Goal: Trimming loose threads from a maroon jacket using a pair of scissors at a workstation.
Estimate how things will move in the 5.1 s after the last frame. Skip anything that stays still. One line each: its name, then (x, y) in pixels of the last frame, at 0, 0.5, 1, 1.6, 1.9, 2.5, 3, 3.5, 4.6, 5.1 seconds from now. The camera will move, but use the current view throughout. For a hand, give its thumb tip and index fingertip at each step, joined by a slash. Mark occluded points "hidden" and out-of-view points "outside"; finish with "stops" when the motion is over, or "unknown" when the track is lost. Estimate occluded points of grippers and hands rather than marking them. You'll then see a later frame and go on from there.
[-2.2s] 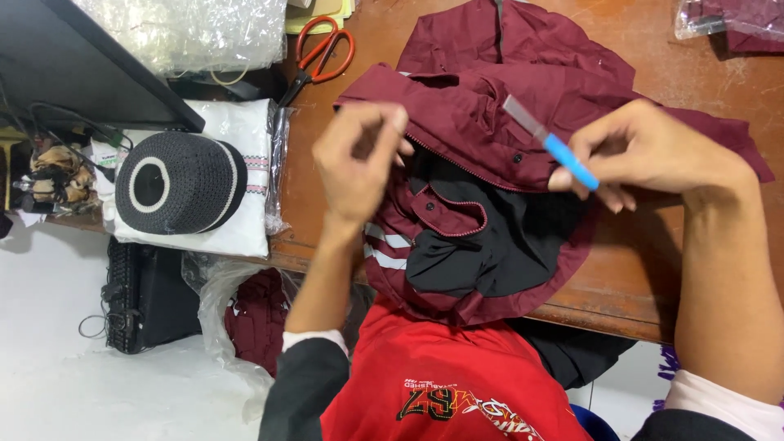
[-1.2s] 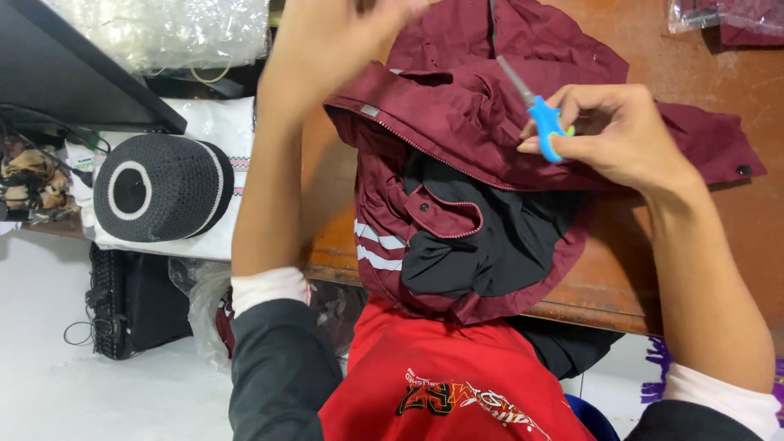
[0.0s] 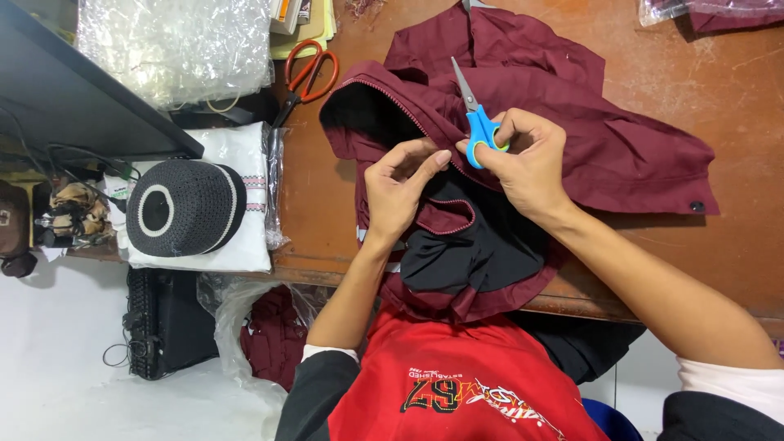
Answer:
small blue-handled scissors: (477, 118) (478, 111) (474, 112) (476, 115) (476, 111) (472, 115) (498, 173) (488, 173) (482, 121) (469, 125)
right hand: (471, 149)/(491, 151) (461, 144)/(491, 151) (462, 144)/(487, 150) (464, 145)/(491, 151) (463, 143)/(491, 149) (459, 146)/(486, 151) (506, 211)/(540, 206) (493, 204)/(523, 215) (483, 163)/(501, 155) (472, 160)/(490, 158)

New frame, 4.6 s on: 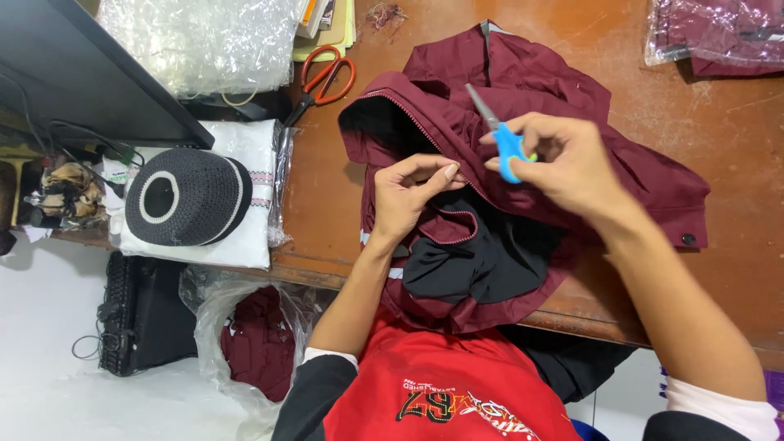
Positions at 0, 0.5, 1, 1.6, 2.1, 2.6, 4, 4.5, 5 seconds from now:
small blue-handled scissors: (501, 135) (486, 138) (492, 132) (488, 146) (492, 134) (492, 131) (493, 131) (493, 128) (518, 123)
left hand: (454, 170)/(454, 161) (461, 173)/(458, 164) (437, 159)/(439, 151) (386, 3)/outside unknown
right hand: (498, 174)/(516, 168) (486, 171)/(504, 171) (489, 167)/(507, 167) (489, 170)/(519, 174) (486, 169)/(508, 169) (480, 163)/(504, 165) (479, 162)/(505, 166) (479, 161)/(507, 165) (502, 165)/(526, 173)

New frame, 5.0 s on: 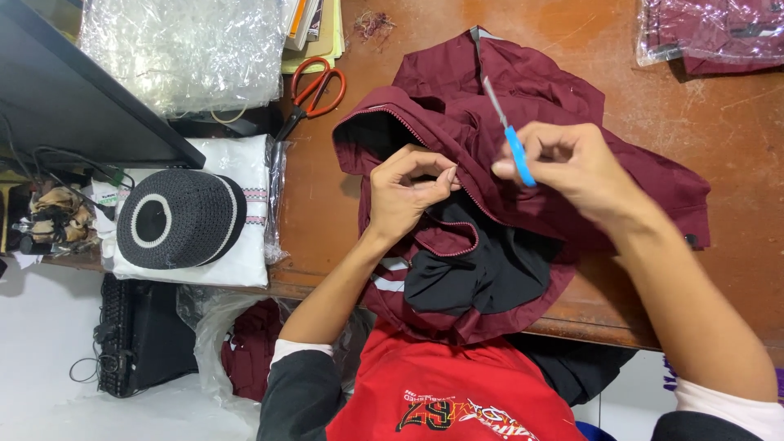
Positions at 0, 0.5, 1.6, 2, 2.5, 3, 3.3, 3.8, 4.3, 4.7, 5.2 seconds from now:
small blue-handled scissors: (511, 135) (487, 142) (505, 162) (501, 200) (496, 193) (497, 192) (493, 190) (513, 196) (486, 146) (480, 151) (477, 152)
left hand: (455, 173)/(451, 165) (460, 176)/(453, 159) (456, 173)/(453, 167) (454, 174)/(451, 166) (453, 174)/(450, 167) (452, 174)/(449, 166) (452, 173)/(449, 165) (449, 173)/(446, 166) (446, 168)/(444, 157) (361, 30)/(349, 53) (370, 15)/(366, 27)
right hand: (497, 178)/(521, 185) (484, 177)/(507, 177) (500, 204)/(530, 204) (507, 236)/(544, 234) (500, 228)/(540, 227) (500, 224)/(535, 227) (497, 222)/(533, 226) (519, 232)/(559, 228) (485, 182)/(507, 181) (481, 175)/(508, 180) (481, 176)/(505, 179)

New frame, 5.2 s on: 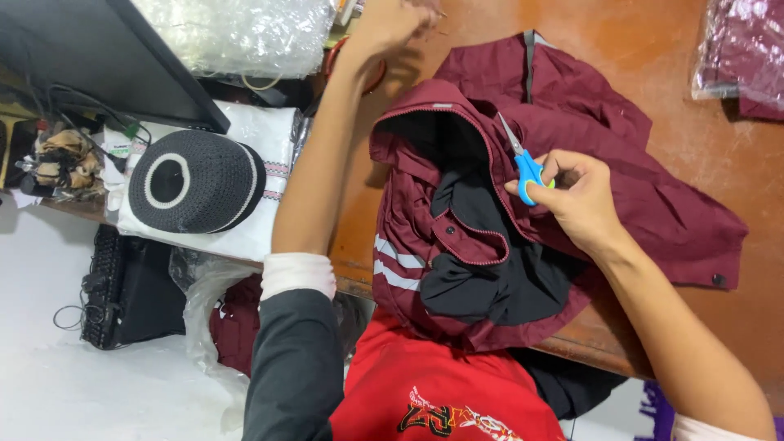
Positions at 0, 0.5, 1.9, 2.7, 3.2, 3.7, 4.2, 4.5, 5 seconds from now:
small blue-handled scissors: (523, 160) (531, 155) (539, 152) (542, 149) (545, 144) (538, 151) (524, 162) (515, 172) (510, 172)
maroon jacket with black lining: (529, 196) (541, 190) (549, 189) (539, 191) (541, 188) (543, 191) (546, 193) (542, 193) (535, 188)
left hand: outside/(423, 9) (508, 157)/(489, 161) (511, 168)/(512, 155) (506, 166)/(503, 156) (503, 168)/(501, 158) (494, 173)/(495, 164) (450, 140)/(441, 120) (452, 149)/(452, 145) (442, 132)/(441, 132)
right hand: (522, 185)/(548, 192) (526, 191)/(547, 192) (531, 184)/(551, 187) (526, 178)/(554, 184) (522, 173)/(555, 182) (529, 182)/(552, 188) (516, 191)/(536, 196) (517, 192)/(538, 200) (509, 191)/(532, 199)

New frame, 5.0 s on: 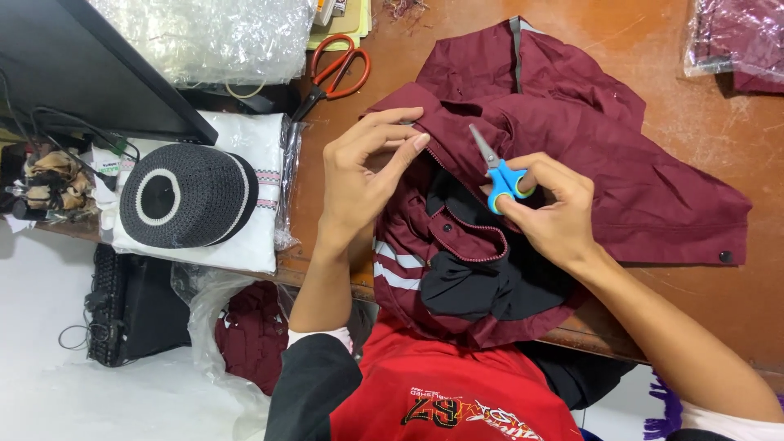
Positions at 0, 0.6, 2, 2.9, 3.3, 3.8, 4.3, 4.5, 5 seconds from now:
small blue-handled scissors: (499, 172) (473, 101) (478, 98) (478, 101) (475, 101) (476, 98) (491, 163) stops
left hand: (425, 137)/(425, 137) (428, 131)/(425, 124) (431, 134)/(429, 124) (447, 145)/(434, 131) (442, 136)/(438, 129) stops
right hand: (499, 190)/(522, 197) (461, 139)/(487, 145) (459, 134)/(497, 140) (468, 140)/(489, 143) (468, 140)/(486, 144) (460, 134)/(490, 143) (493, 197)/(533, 207) (494, 194)/(525, 211) (488, 197)/(529, 207)

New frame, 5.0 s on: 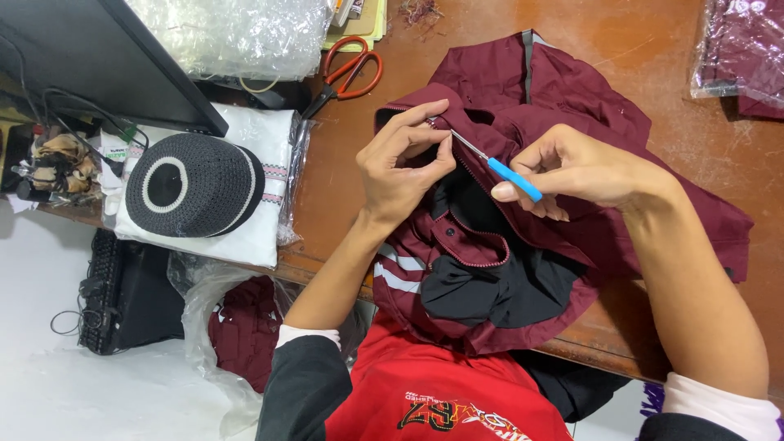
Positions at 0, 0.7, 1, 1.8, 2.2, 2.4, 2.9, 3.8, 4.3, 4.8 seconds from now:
small blue-handled scissors: (497, 165) (500, 168) (491, 129) (508, 145) (508, 140) (499, 161) (500, 188) (522, 155) (546, 150) (571, 141)
maroon jacket with black lining: (527, 194) (527, 194) (531, 195) (546, 200) (543, 195) (538, 193) (536, 200) (540, 198) (546, 217) (555, 217)
left hand: (449, 136)/(447, 133) (448, 136)/(448, 131) (449, 143)/(446, 132) outside/(427, 0) unknown
right hand: (496, 199)/(535, 211) (499, 204)/(552, 204) (499, 170)/(528, 164) (512, 169)/(540, 165) (515, 166)/(541, 160) (511, 186)/(535, 174) (513, 209)/(544, 190) (525, 186)/(550, 179) (533, 190)/(558, 183) (558, 172)/(591, 180)

